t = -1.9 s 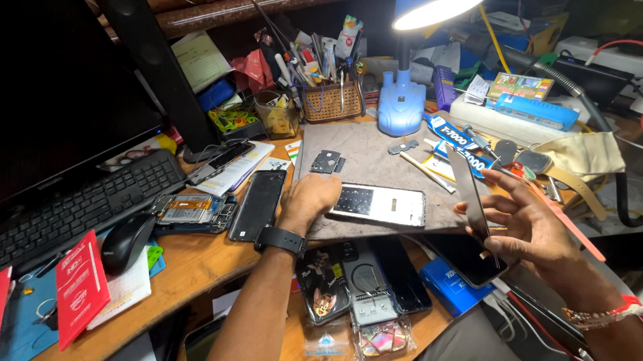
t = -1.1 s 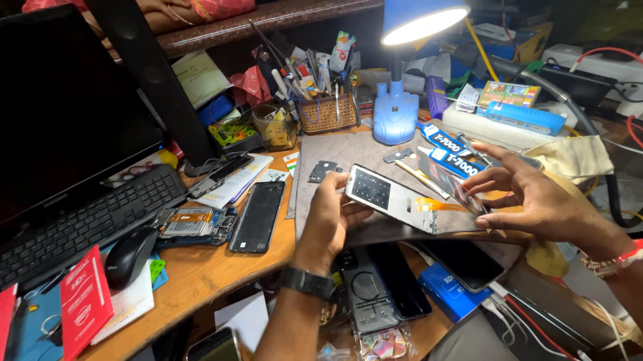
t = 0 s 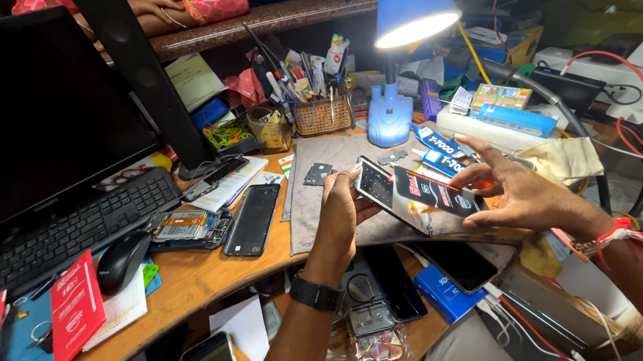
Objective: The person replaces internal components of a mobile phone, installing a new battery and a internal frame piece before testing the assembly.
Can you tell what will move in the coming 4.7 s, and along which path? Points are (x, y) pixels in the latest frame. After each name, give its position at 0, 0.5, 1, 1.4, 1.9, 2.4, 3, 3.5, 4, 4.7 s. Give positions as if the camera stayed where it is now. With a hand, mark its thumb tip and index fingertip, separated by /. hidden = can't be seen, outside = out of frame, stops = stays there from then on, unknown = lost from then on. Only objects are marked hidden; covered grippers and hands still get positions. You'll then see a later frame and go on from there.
replacement screen with printed film: (436, 192) (437, 192) (440, 189) (442, 192) (439, 194) (443, 191) (443, 190) (440, 179) (443, 190) (439, 200)
left hand: (353, 169)/(358, 174) (359, 179)/(357, 175) (421, 220)/(362, 191) (425, 220)/(364, 196) (427, 221)/(364, 197) (426, 223)/(365, 198) (428, 225)/(364, 199) (428, 223)/(364, 200) stops
right hand: (462, 225)/(454, 134) (456, 226)/(465, 129) (464, 219)/(485, 119) (466, 220)/(487, 119) (466, 221)/(482, 120) (468, 219)/(490, 113) (468, 221)/(492, 113) (463, 216)/(495, 112) (466, 221)/(491, 117) (465, 227)/(476, 128)

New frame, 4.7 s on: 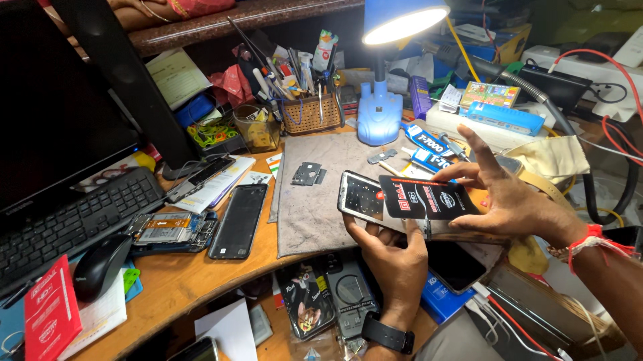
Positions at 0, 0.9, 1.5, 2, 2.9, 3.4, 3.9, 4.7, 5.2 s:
opened phone chassis: (379, 206) (381, 209) (363, 158) (373, 165) (376, 168) (376, 168) (374, 171) (378, 173) (381, 173)
replacement screen with printed film: (427, 200) (426, 198) (420, 172) (448, 168) (432, 163) (428, 164) (433, 163) (423, 166) (427, 163)
left hand: (416, 219)/(351, 200) (406, 217)/(348, 208) (379, 178)/(328, 143) (385, 187)/(339, 149) (388, 188)/(345, 149) (390, 196)/(347, 149) (385, 199)/(345, 157) (401, 206)/(351, 158) (376, 178)/(385, 172)
right hand: (453, 226)/(462, 127) (456, 230)/(469, 126) (419, 214)/(428, 138) (416, 188)/(474, 126) (403, 211)/(404, 183) (408, 202)/(400, 192) (422, 202)/(405, 191) (408, 206)/(394, 195) (426, 207)/(436, 151)

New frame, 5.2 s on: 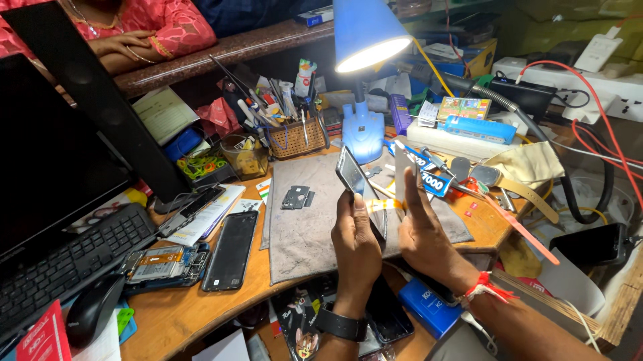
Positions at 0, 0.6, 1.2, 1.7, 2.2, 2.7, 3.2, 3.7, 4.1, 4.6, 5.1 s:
opened phone chassis: (362, 194) (356, 195) (360, 204) (362, 211) (360, 214) (360, 211) (354, 207) (355, 207) (358, 205) stops
replacement screen with printed film: (405, 180) (411, 180) (378, 179) (379, 191) (379, 201) (378, 200) (361, 196) (359, 192) (361, 193) (363, 196) (362, 198)
left hand: (357, 199)/(365, 193) (353, 198)/(358, 190) (339, 209)/(350, 201) (343, 210)/(357, 194) (339, 214)/(364, 194) (334, 210)/(352, 191) (322, 202)/(351, 187) (316, 204)/(351, 185) (320, 205)/(356, 184) (321, 207)/(355, 185) (302, 220)/(352, 186)
right hand: (409, 222)/(411, 169) (402, 221)/(394, 180) (400, 219)/(383, 160) (394, 222)/(371, 151) (395, 235)/(373, 150) (394, 226)/(365, 146) (377, 216)/(354, 151) (377, 214)/(354, 145) (377, 217)/(356, 146) (378, 220)/(357, 147) (374, 226)/(352, 171)

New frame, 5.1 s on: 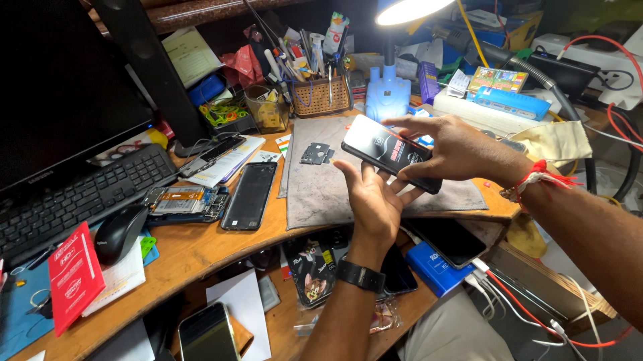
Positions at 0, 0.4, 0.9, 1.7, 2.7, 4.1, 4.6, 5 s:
opened phone chassis: (391, 159) (390, 162) (388, 163) (393, 186) (396, 186) (411, 206) (419, 220) (402, 247)
replacement screen with printed film: (392, 151) (391, 155) (388, 158) (393, 183) (396, 183) (411, 204) hidden hidden
left hand: (332, 165)/(382, 140) (332, 168)/(384, 146) (338, 170)/(388, 148) (380, 164)/(365, 151) (363, 166)/(352, 154) (391, 177)/(378, 165) (365, 180)/(392, 197) (381, 214)/(386, 215)
right hand: (401, 180)/(385, 123) (399, 185)/(382, 140) (406, 195)/(385, 159) (409, 218)/(393, 181) (443, 195)/(436, 188) (418, 198)/(410, 167) (450, 234)/(445, 241) (428, 289)/(427, 254)

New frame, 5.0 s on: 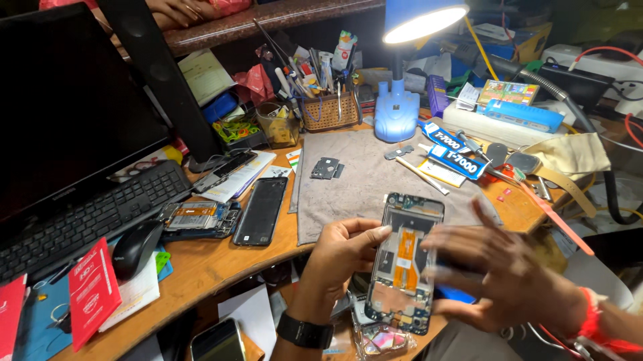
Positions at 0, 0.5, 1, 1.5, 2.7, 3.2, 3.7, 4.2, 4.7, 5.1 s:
opened phone chassis: (406, 263) (385, 315) (451, 231) (403, 150) (374, 186) stops
small translucent tape strip: (386, 198) (386, 198) (386, 198) (378, 195) (314, 199) stops
left hand: (384, 229)/(389, 230) (393, 283)/(394, 280) (367, 191)/(362, 187) (383, 196)/(372, 198) (389, 219)/(379, 208) stops
right hand: (432, 306)/(431, 271) (410, 283)/(408, 283) (489, 215)/(474, 215) (427, 155)/(420, 153) (412, 212)/(397, 203) (414, 220)/(396, 207) (409, 233)/(403, 221) (415, 215)/(400, 203) stops

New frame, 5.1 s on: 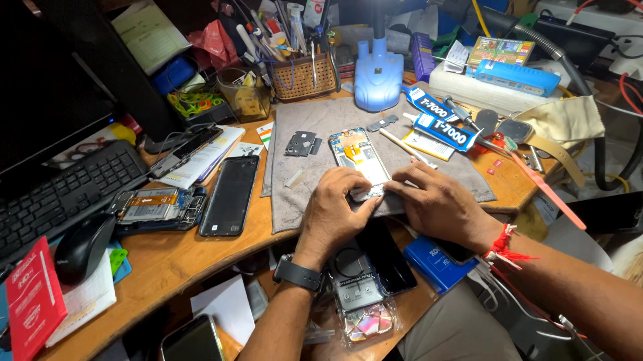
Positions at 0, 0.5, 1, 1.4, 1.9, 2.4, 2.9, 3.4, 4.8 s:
left hand: (378, 201)/(367, 190) (378, 201)/(379, 180) (377, 201)/(374, 178) (377, 201)/(373, 183) (378, 201)/(372, 184) (379, 201)/(373, 186) (378, 202)/(374, 180) (358, 162)/(341, 137) (351, 161)/(339, 136)
right hand: (406, 198)/(386, 185) (410, 185)/(401, 177) (409, 196)/(387, 180) (412, 192)/(389, 177) (408, 197)/(386, 184) (409, 199)/(386, 185) (405, 211)/(396, 198) (390, 154)/(372, 140) (367, 151)/(357, 134)

